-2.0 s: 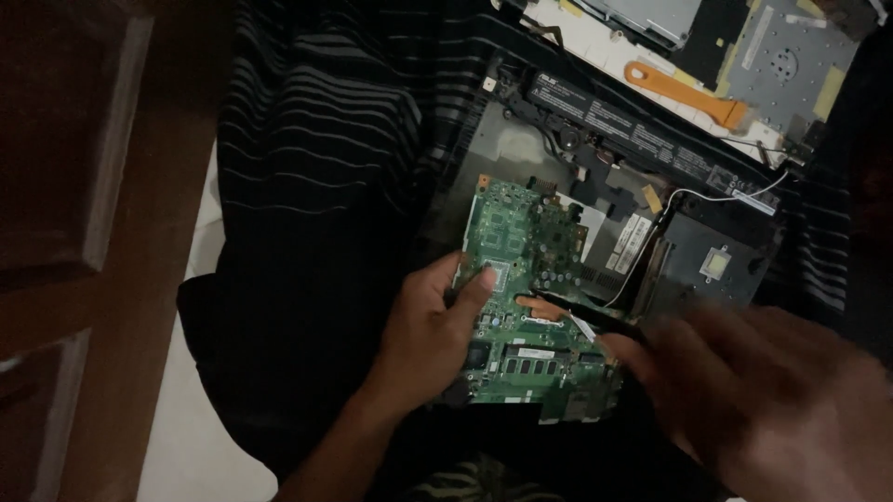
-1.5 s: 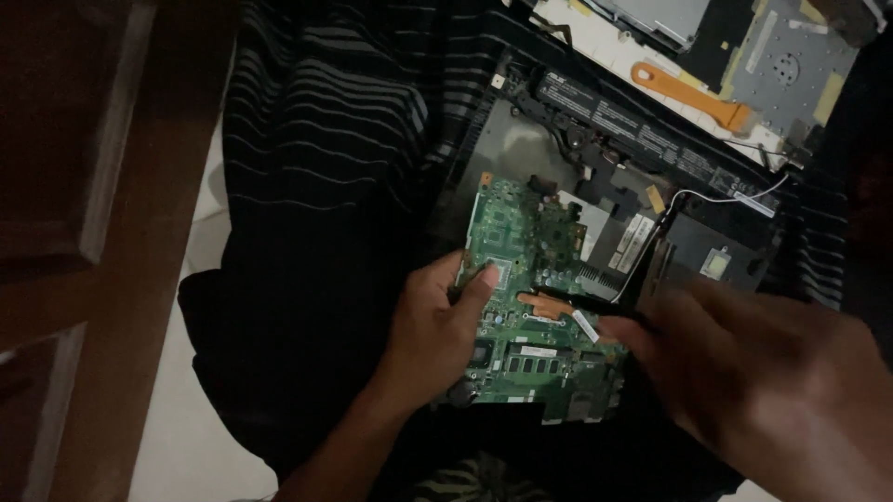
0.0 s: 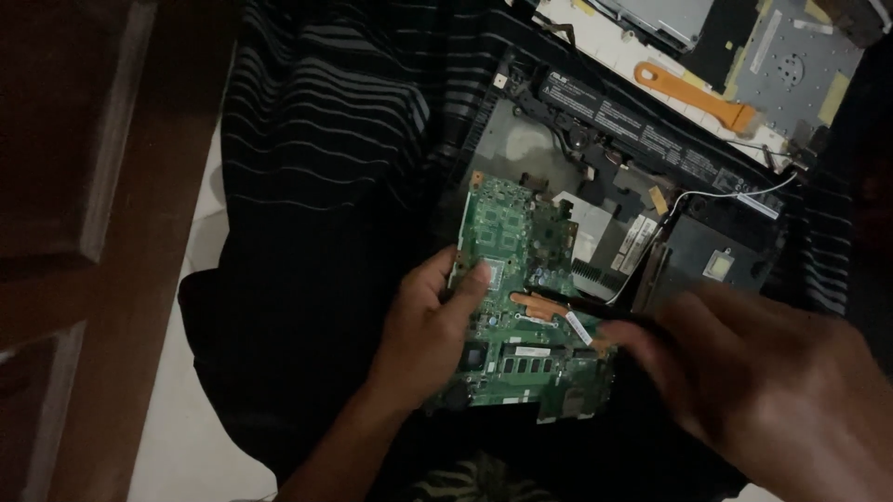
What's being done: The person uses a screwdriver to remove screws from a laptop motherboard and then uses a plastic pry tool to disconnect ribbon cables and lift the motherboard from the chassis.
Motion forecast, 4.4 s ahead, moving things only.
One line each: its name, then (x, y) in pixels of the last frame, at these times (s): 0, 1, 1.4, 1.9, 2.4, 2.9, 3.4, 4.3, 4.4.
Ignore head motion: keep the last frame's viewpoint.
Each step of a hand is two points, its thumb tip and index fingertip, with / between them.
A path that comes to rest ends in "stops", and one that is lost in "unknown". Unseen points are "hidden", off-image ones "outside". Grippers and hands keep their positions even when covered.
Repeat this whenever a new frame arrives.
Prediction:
black precision screwdriver: (615, 315) (621, 299) (614, 308) (612, 308) (610, 306) (610, 306) (608, 304) (613, 288) (617, 287)
left hand: (486, 266)/(492, 290) (487, 262)/(496, 290) (476, 260)/(500, 250) (472, 260)/(496, 253) (478, 262)/(497, 274) (476, 260)/(497, 267) (476, 261)/(502, 263) (473, 260)/(492, 246) (474, 260)/(493, 251)
right hand: (611, 351)/(669, 358) (697, 363)/(640, 292) (622, 351)/(688, 352) (622, 357)/(664, 306) (644, 356)/(653, 315) (628, 343)/(670, 340) (619, 343)/(647, 341) (633, 334)/(653, 294) (630, 326)/(669, 303)

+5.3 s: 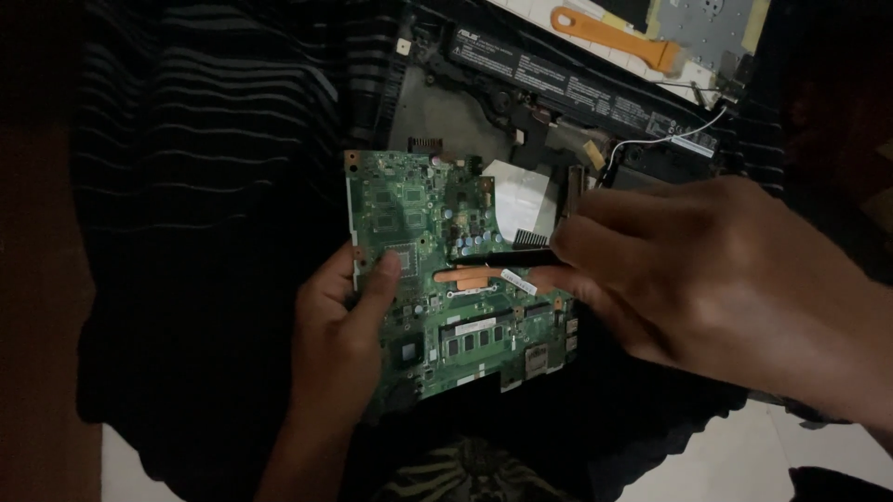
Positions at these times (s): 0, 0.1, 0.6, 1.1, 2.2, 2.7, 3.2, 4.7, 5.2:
green laptop motherboard: (455, 279) (454, 279) (453, 278) (454, 277) (461, 273) (464, 272) (449, 261) (414, 235) (450, 225)
black precision screwdriver: (546, 257) (545, 258) (546, 257) (547, 242) (544, 238) (544, 243) (762, 235) (731, 276) (745, 268)
left hand: (392, 256)/(418, 250) (391, 259)/(414, 239) (392, 256)/(417, 242) (391, 255)/(417, 242) (395, 250)/(421, 234) (397, 249)/(423, 244) (398, 237)/(410, 216) (396, 110)/(327, 96) (532, 199)/(521, 176)
right hand: (562, 292)/(573, 267) (553, 291)/(571, 263) (554, 296)/(541, 233) (536, 273)/(528, 251) (536, 262)/(555, 248) (533, 254)/(557, 251) (815, 244)/(811, 232) (730, 289)/(744, 278) (756, 283)/(779, 278)

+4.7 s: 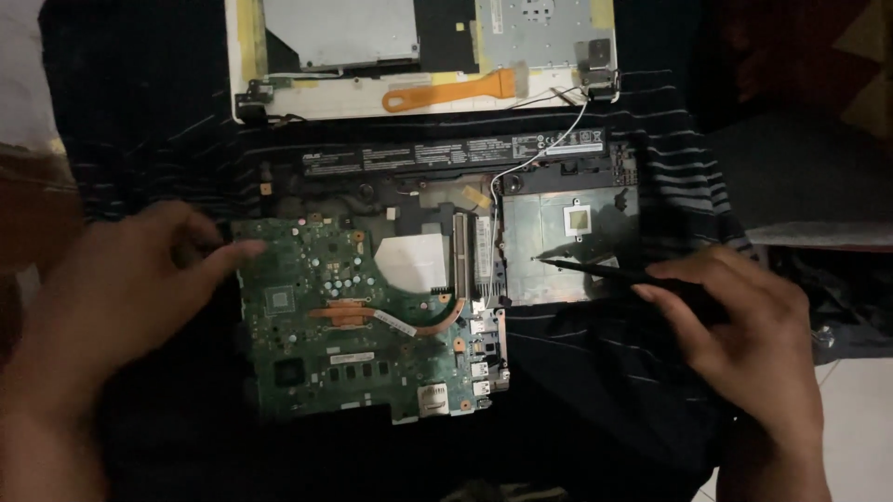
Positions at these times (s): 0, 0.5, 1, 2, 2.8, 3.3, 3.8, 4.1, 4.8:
black precision screwdriver: (638, 278) (648, 265) (543, 378) (545, 407) (530, 389) (578, 333) (422, 314) (388, 305) (407, 309)
left hand: (258, 248)/(213, 255) (342, 300)/(333, 281) (453, 391)/(450, 361) (469, 436)/(463, 425) (448, 398)/(422, 392) (380, 327)/(376, 296) (325, 307)/(296, 198) (356, 339)/(333, 196) (364, 330)/(367, 235)
right hand: (641, 292)/(651, 276) (667, 277)/(686, 266) (571, 391)/(580, 372) (578, 411)/(593, 388) (556, 391)/(560, 371) (596, 344)/(610, 321) (452, 338)/(436, 315) (406, 327)/(385, 302) (437, 331)/(411, 303)

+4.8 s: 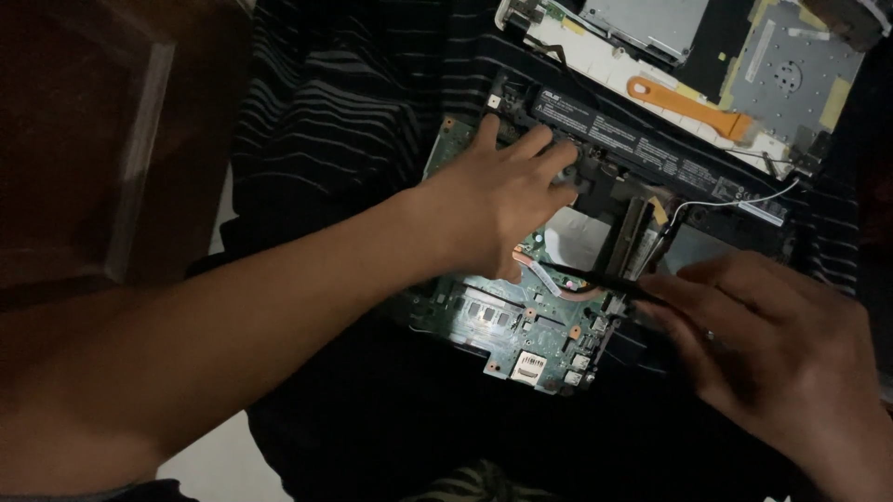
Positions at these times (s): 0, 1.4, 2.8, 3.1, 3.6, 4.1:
black precision screwdriver: (628, 289) (631, 280) (602, 298) (601, 300) (578, 309) (565, 309)
left hand: (510, 285)/(558, 200) (482, 261)/(487, 270) (484, 271)/(484, 271) (487, 280)/(479, 275) (485, 280)/(484, 276) (501, 289)/(496, 268)
right hand: (647, 321)/(648, 286) (646, 306)/(642, 270) (610, 330)/(609, 304) (613, 328)/(602, 303) (581, 341)/(589, 316) (598, 346)/(569, 318)

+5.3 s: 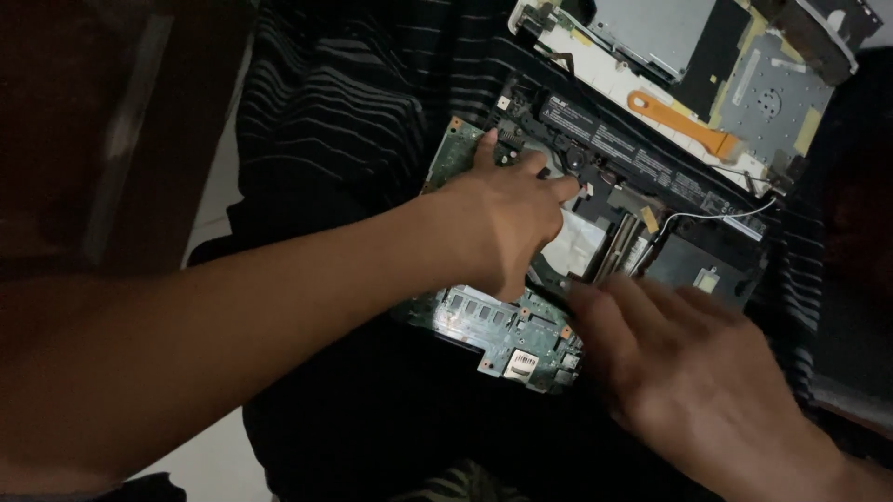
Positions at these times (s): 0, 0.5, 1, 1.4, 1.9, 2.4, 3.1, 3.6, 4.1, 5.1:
black precision screwdriver: (565, 305) (569, 304) (572, 306) (562, 311) (553, 312) (554, 309) (553, 307) (554, 307) (542, 303) (551, 303)
left hand: (506, 277)/(504, 269) (511, 282)/(504, 260) (508, 274)/(506, 264) (509, 268)/(511, 256) (512, 274)/(513, 252) (514, 281)/(515, 255) (513, 261)/(519, 246) (515, 262)/(520, 245) (511, 260)/(525, 238) (530, 271)/(529, 232)
right hand: (591, 332)/(572, 295) (550, 326)/(608, 351) (595, 338)/(586, 311) (599, 345)/(578, 325) (543, 334)/(580, 352) (557, 331)/(581, 340) (591, 342)/(564, 329) (611, 339)/(585, 348) (606, 349)/(582, 355) (550, 330)/(590, 345)

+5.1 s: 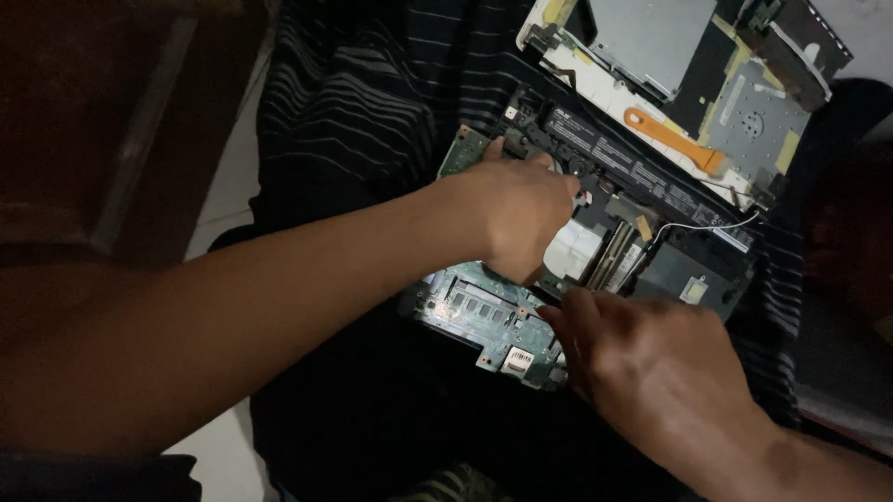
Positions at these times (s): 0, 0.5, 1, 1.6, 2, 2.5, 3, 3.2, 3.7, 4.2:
green laptop motherboard: (505, 265) (504, 268) (526, 260) (532, 266) stops
black precision screwdriver: (551, 300) (565, 303) (838, 331) (803, 348) (787, 341) (799, 345) (829, 358) (838, 363) stops
left hand: (532, 270)/(531, 234) (529, 266)/(541, 233) (532, 260)/(532, 250) (551, 256)/(544, 243) (551, 256)/(542, 240) (563, 259)/(569, 233) (722, 357)/(706, 319) (718, 343)/(690, 335) (675, 322)/(662, 304) (716, 341)/(704, 324)
right hand: (550, 325)/(587, 339) (572, 329)/(603, 336) (846, 361)/(857, 351) (828, 337)/(819, 351) (793, 329)/(796, 337) (819, 334)/(817, 342) (849, 349)/(844, 355) (854, 351)/(847, 359) stops

